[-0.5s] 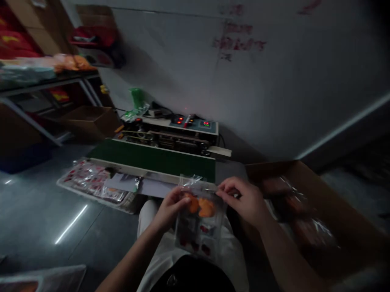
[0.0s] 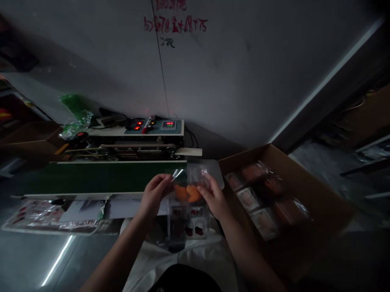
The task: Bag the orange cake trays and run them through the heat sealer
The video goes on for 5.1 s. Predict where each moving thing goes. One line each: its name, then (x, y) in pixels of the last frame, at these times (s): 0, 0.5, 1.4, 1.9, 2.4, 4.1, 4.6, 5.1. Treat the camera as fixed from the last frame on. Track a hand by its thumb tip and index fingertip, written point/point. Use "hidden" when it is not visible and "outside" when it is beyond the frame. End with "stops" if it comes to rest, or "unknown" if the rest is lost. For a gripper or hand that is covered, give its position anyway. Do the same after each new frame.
bagged orange cake tray: (188, 209) (191, 190) (177, 181) (152, 181) (152, 181) (152, 181) hidden hidden
bagged orange cake tray: hidden hidden hidden (272, 178) (268, 162) (168, 167) (184, 151) (184, 151)
left hand: (172, 179)/(171, 180) (179, 163)/(176, 165) (167, 156)/(166, 158) unknown
right hand: (198, 188)/(200, 174) (201, 169)/(205, 157) (188, 159)/(193, 156) (232, 166)/(232, 165) (277, 155)/(275, 157) (181, 159)/(186, 155) (258, 179)/(255, 176) unknown

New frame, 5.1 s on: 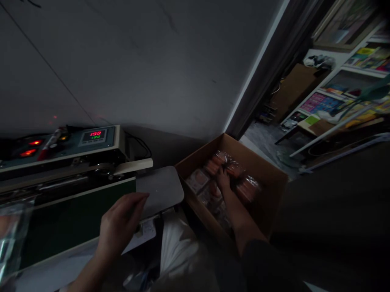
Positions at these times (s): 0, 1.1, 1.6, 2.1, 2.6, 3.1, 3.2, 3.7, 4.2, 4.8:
bagged orange cake tray: hidden (122, 222) (116, 216) (82, 228) (23, 237) (23, 237) (23, 237) (23, 237) (23, 237) hidden
bagged orange cake tray: hidden hidden hidden hidden (226, 171) (218, 161) (214, 158) (143, 210) (142, 210) (129, 212)
left hand: (143, 201)/(145, 197) (121, 185)/(126, 185) (119, 176)/(119, 183) (97, 182)/(100, 189) unknown

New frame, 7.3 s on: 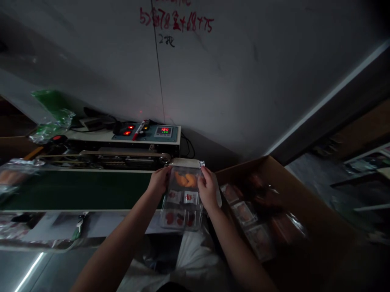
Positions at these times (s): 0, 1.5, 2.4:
bagged orange cake tray: (183, 196) (134, 181) (134, 181)
bagged orange cake tray: hidden (266, 171) (186, 202)
left hand: (173, 167)/(171, 169) (180, 183)/(179, 176) (174, 172)/(171, 174)
right hand: (200, 177)/(200, 167) (271, 175)/(265, 175) (199, 178)/(201, 167)

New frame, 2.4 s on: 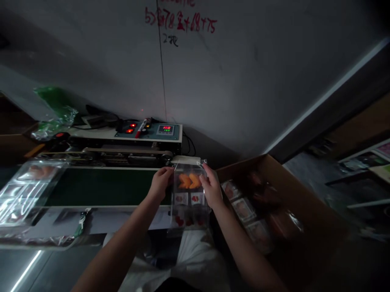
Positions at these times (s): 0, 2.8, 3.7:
bagged orange cake tray: (189, 197) (34, 191) hidden
bagged orange cake tray: hidden (191, 198) (184, 188)
left hand: (177, 168)/(173, 170) (178, 173)/(176, 172) (171, 162)/(167, 166)

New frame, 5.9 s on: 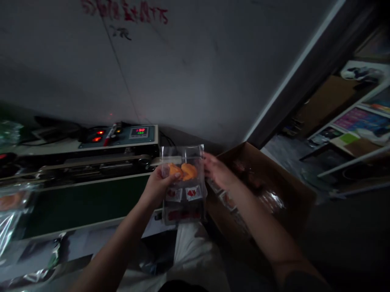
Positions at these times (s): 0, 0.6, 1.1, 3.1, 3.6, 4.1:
bagged orange cake tray: (183, 187) (160, 195) (161, 193) outside stops
bagged orange cake tray: hidden hidden hidden (209, 208) (168, 211) (167, 201)
left hand: (182, 175)/(177, 171) (154, 170)/(152, 171) (155, 168)/(152, 169) (205, 223)/(205, 194) (148, 184)/(149, 185) (150, 175)/(150, 177)
right hand: (203, 157)/(198, 153) (179, 171)/(182, 160) (180, 169)/(181, 162) (212, 190)/(218, 176) (176, 183)/(190, 163) (180, 173)/(179, 165)

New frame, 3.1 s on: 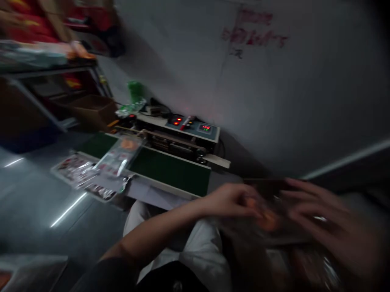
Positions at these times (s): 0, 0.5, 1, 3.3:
bagged orange cake tray: (262, 217) (212, 198) (212, 191) (171, 174)
left hand: (268, 224)/(269, 201) (209, 168)/(206, 170) (209, 163)/(205, 164) (118, 161)/(116, 159)
right hand: (284, 201)/(291, 192) (231, 179)/(246, 169) (234, 173)/(233, 166) (197, 171)/(198, 170)

